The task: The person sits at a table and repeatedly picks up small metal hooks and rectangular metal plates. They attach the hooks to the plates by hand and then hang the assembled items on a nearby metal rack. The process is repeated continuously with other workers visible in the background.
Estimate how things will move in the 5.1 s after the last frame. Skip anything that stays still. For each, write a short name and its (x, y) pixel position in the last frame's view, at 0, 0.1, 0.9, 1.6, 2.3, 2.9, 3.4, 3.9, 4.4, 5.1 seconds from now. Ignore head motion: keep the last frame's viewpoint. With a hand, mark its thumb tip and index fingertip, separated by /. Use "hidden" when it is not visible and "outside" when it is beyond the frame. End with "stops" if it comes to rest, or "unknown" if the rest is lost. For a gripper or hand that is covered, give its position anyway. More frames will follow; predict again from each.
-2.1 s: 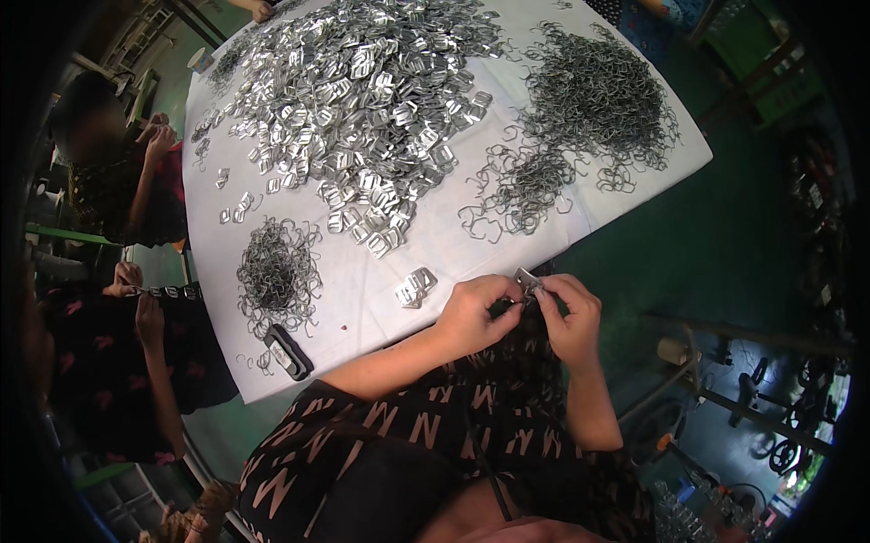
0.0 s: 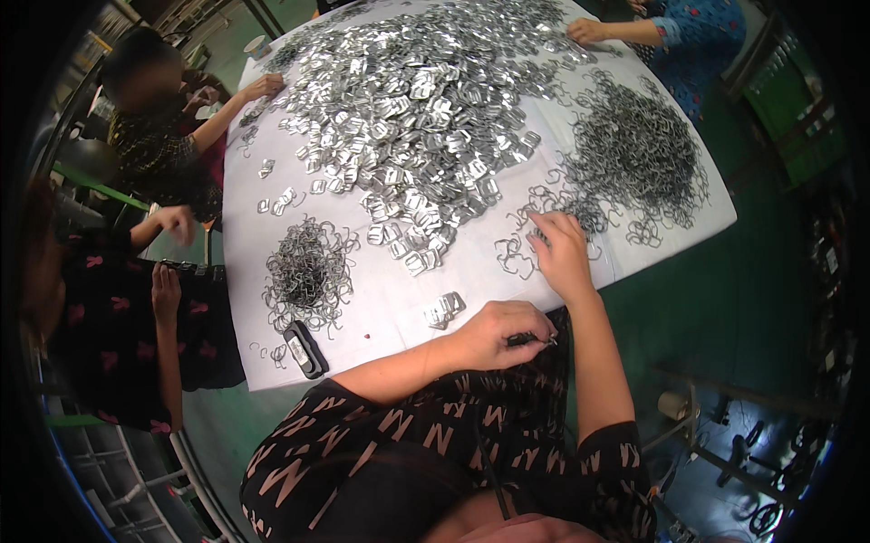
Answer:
chain of metal plates and hooks: (530, 339) (531, 342) (537, 325) (552, 322) (554, 323) (556, 327) (555, 327) (553, 338) (548, 346) (541, 339)
slotted metal plate: hidden (510, 179) (554, 293) (561, 313) hidden hidden hidden hidden hidden hidden
left hand: (538, 345)/(539, 340) (540, 347)/(539, 343) (539, 332)/(539, 324) (537, 313)/(539, 305) (534, 250)/(531, 244) (550, 338)/(550, 330) (546, 340)/(546, 331) (544, 345)/(543, 340) (538, 354)/(539, 350) (537, 346)/(537, 341)
right hand: (536, 236)/(532, 216) (514, 213)/(508, 191) (558, 298)/(553, 295) (565, 324)/(569, 319) (571, 324)/(576, 321) (563, 331)/(563, 325) (561, 338)/(560, 329) (565, 284)/(565, 272) (491, 206)/(494, 190) (490, 205)/(490, 199)

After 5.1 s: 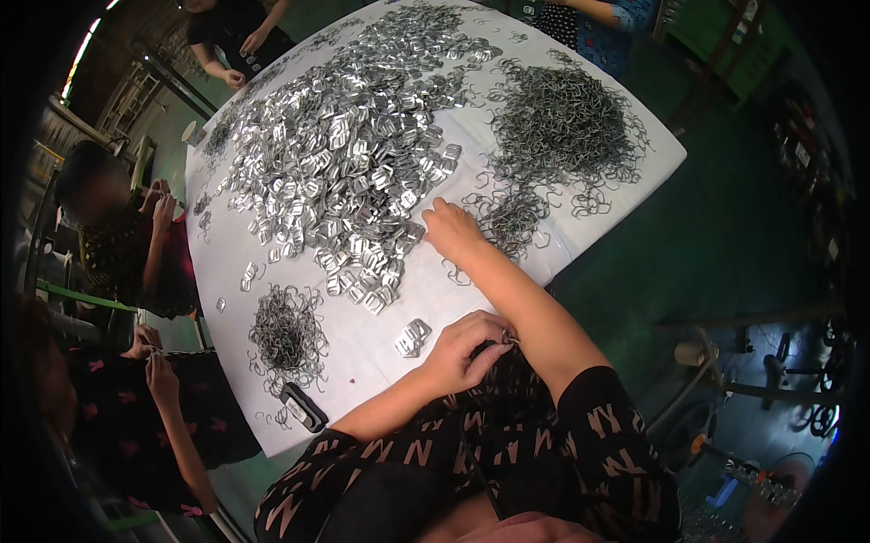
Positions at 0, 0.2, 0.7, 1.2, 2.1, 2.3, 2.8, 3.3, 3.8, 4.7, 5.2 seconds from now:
chain of metal plates and hooks: (506, 339) (508, 340) (508, 332) (514, 325) (524, 324) (526, 330) (517, 337) (511, 339) (515, 337) (493, 365) (494, 359)
small pile of wire hooks: (511, 217) (511, 217) (511, 217) (511, 217) (501, 223) (480, 225) (465, 217) stops
slotted metal plate: (427, 217) (437, 212) (495, 257) (515, 316) hidden hidden hidden hidden hidden hidden hidden
left hand: (504, 347)/(501, 343) (508, 348)/(503, 345) (506, 339)/(500, 334) (511, 339)/(507, 333) (520, 222)/(521, 202) (491, 202)/(492, 189) (489, 280)/(493, 274) (520, 242)/(515, 243) (500, 345)/(500, 336) (497, 370)/(493, 364) (497, 363)/(496, 355)
right hand: (433, 226)/(431, 220) (443, 222)/(439, 215) (501, 260)/(500, 246) (526, 319)/(530, 313) (538, 329)/(543, 325) (538, 332)/(544, 328) (526, 341)/(533, 335) (523, 344)/(529, 338) (525, 340)/(530, 336) (431, 230)/(433, 221) (421, 244)/(428, 231)

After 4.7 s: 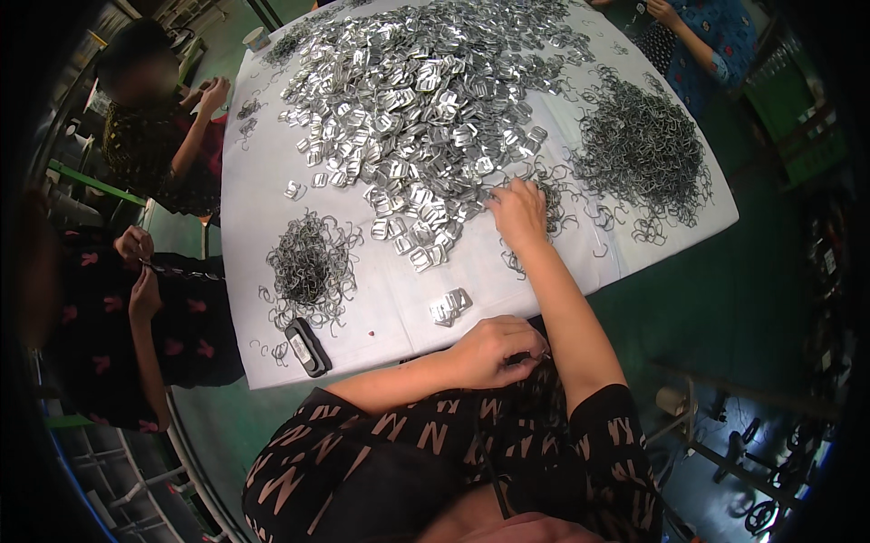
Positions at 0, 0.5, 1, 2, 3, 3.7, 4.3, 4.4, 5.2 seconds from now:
chain of metal plates and hooks: (527, 357) (528, 350) (536, 331) (553, 322) (541, 332) (545, 331) (548, 330) (546, 334) (519, 341)
small pile of wire hooks: (541, 206) (541, 206) (541, 206) (555, 214) (562, 231) stops
slotted metal plate: (488, 200) (482, 207) (553, 305) hidden hidden hidden hidden hidden hidden
left hand: (528, 362)/(529, 355) (529, 355)/(532, 347) (535, 340)/(535, 331) (555, 238)/(542, 203) (501, 207)/(505, 204) (513, 237)/(511, 238) (539, 335)/(537, 328) (541, 339)/(538, 332) (526, 350)/(524, 342)
right hand: (491, 204)/(495, 195) (477, 214)/(488, 204) (553, 296)/(555, 296) (570, 327)/(571, 324) (557, 338)/(560, 334) (554, 337)/(559, 330) (549, 338)/(555, 331) (546, 340)/(553, 332) (494, 207)/(503, 201)

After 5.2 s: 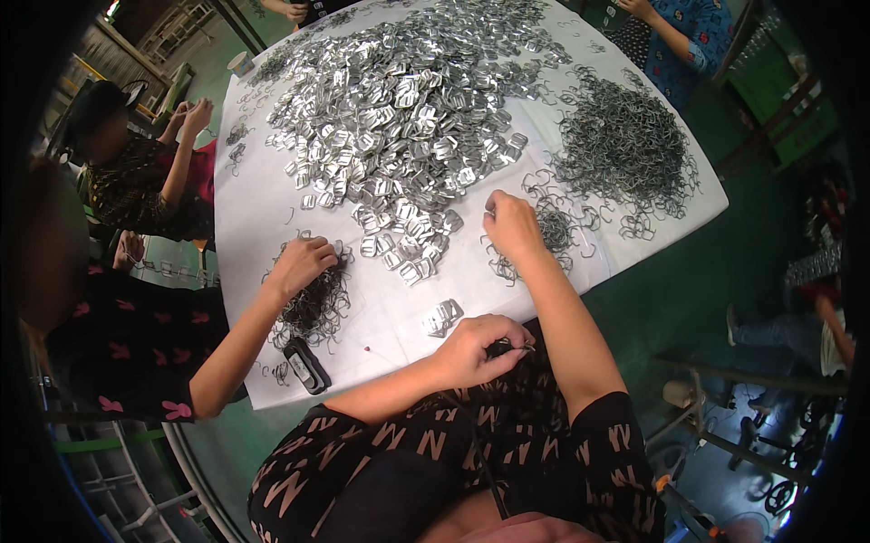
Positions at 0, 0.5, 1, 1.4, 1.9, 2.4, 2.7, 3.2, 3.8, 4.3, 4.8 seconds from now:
chain of metal plates and hooks: (511, 346) (524, 336) (540, 334) (551, 325) (555, 327) (550, 328) (553, 330) (531, 353) (547, 336) (554, 341) (562, 338)
small pile of wire hooks: (549, 228) (549, 228) (549, 228) (549, 228) (549, 228) (549, 228) (549, 228) (549, 228) (549, 228) (549, 228) (545, 248)
slotted metal plate: (489, 212) (536, 270) (558, 328) (567, 325) (572, 327) (568, 331) hidden hidden hidden hidden hidden
slotted metal plate: hidden (477, 249) (477, 249) (477, 249) (477, 249) (477, 249) (477, 249) (470, 249) (581, 319) (575, 335) hidden
left hand: (519, 354)/(516, 347) (528, 342)/(526, 335) (537, 346)/(534, 336) (503, 273)/(505, 269) (470, 220)/(467, 219) (534, 322)/(532, 315) (543, 333)/(543, 325) (525, 354)/(525, 350) (541, 345)/(544, 338) (544, 353)/(547, 344) (550, 251)/(560, 239)
right hand: (481, 216)/(489, 210) (542, 270)/(544, 256) (556, 333)/(561, 320) (568, 333)/(576, 323) (568, 334)/(578, 324) (564, 335)/(575, 323) (557, 338)/(570, 323) (474, 257)/(475, 245) (565, 320)/(564, 318) (561, 340)/(567, 333) (572, 341)/(582, 337)

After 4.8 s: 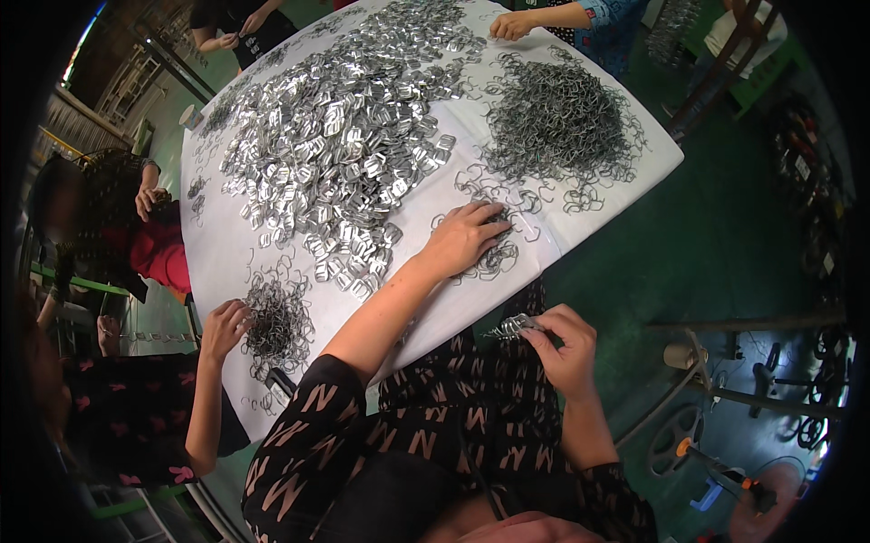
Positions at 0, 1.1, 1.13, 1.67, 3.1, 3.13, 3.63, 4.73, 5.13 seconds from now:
chain of metal plates and hooks: (511, 327) (509, 320) (508, 319) (505, 313) (482, 337) (481, 330) (496, 320) (533, 304) (542, 306)
small pile of wire hooks: (487, 242) (445, 243) stops
slotted metal plate: hidden hidden hidden hidden (441, 238) (453, 243) (507, 304) (541, 294) (546, 288)
left hand: (493, 243)/(501, 229) (474, 236)/(469, 233) (473, 244)/(468, 242) (488, 314)/(488, 306) (483, 343)/(477, 337) (480, 341)/(474, 334) (489, 335)/(487, 323) (501, 273)/(502, 265) (541, 294)/(542, 286)
right hand: (523, 329)/(532, 323) (518, 323)/(524, 316) (517, 322)/(524, 315) (506, 318)/(513, 312) (445, 244)/(445, 235) (456, 250)/(455, 243) (511, 311)/(512, 307) (547, 300)/(548, 298) (548, 297)/(551, 294)

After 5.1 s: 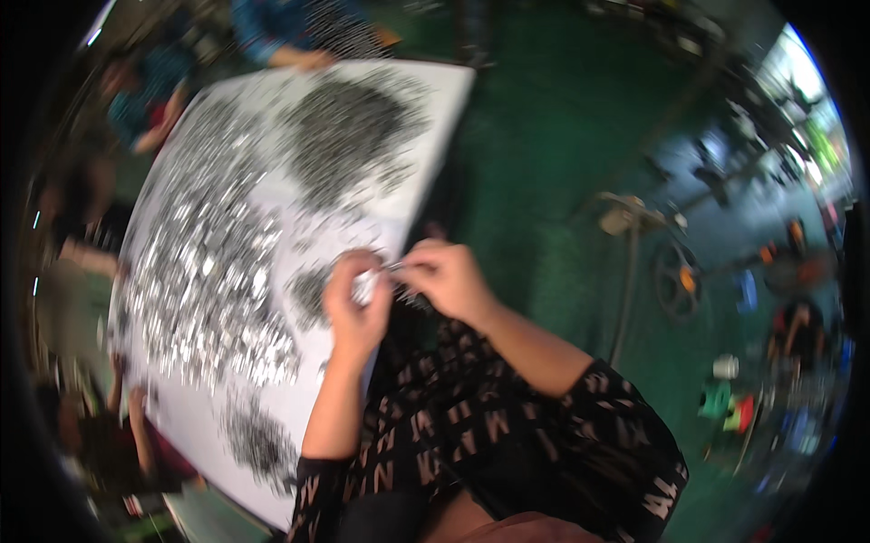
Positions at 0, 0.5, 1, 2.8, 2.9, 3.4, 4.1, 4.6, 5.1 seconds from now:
chain of metal plates and hooks: (402, 282) (488, 260) (761, 222) hidden hidden hidden hidden hidden hidden
small pile of wire hooks: (315, 295) (315, 295) (315, 295) (315, 295) (315, 295) (315, 295) (330, 287) (337, 277) (333, 279)
slotted metal plate: (394, 267) (487, 191) hidden hidden hidden hidden hidden hidden hidden
left hand: (386, 275)/(379, 269) (432, 266)/(421, 243) (443, 298)/(439, 279) (463, 292)/(462, 277) (459, 298)/(457, 284) (424, 339)/(422, 336) (329, 301)/(308, 286) (333, 229)/(323, 217) (274, 271)/(269, 261)
right hand: (401, 272)/(403, 268) (496, 196)/(502, 191) unknown

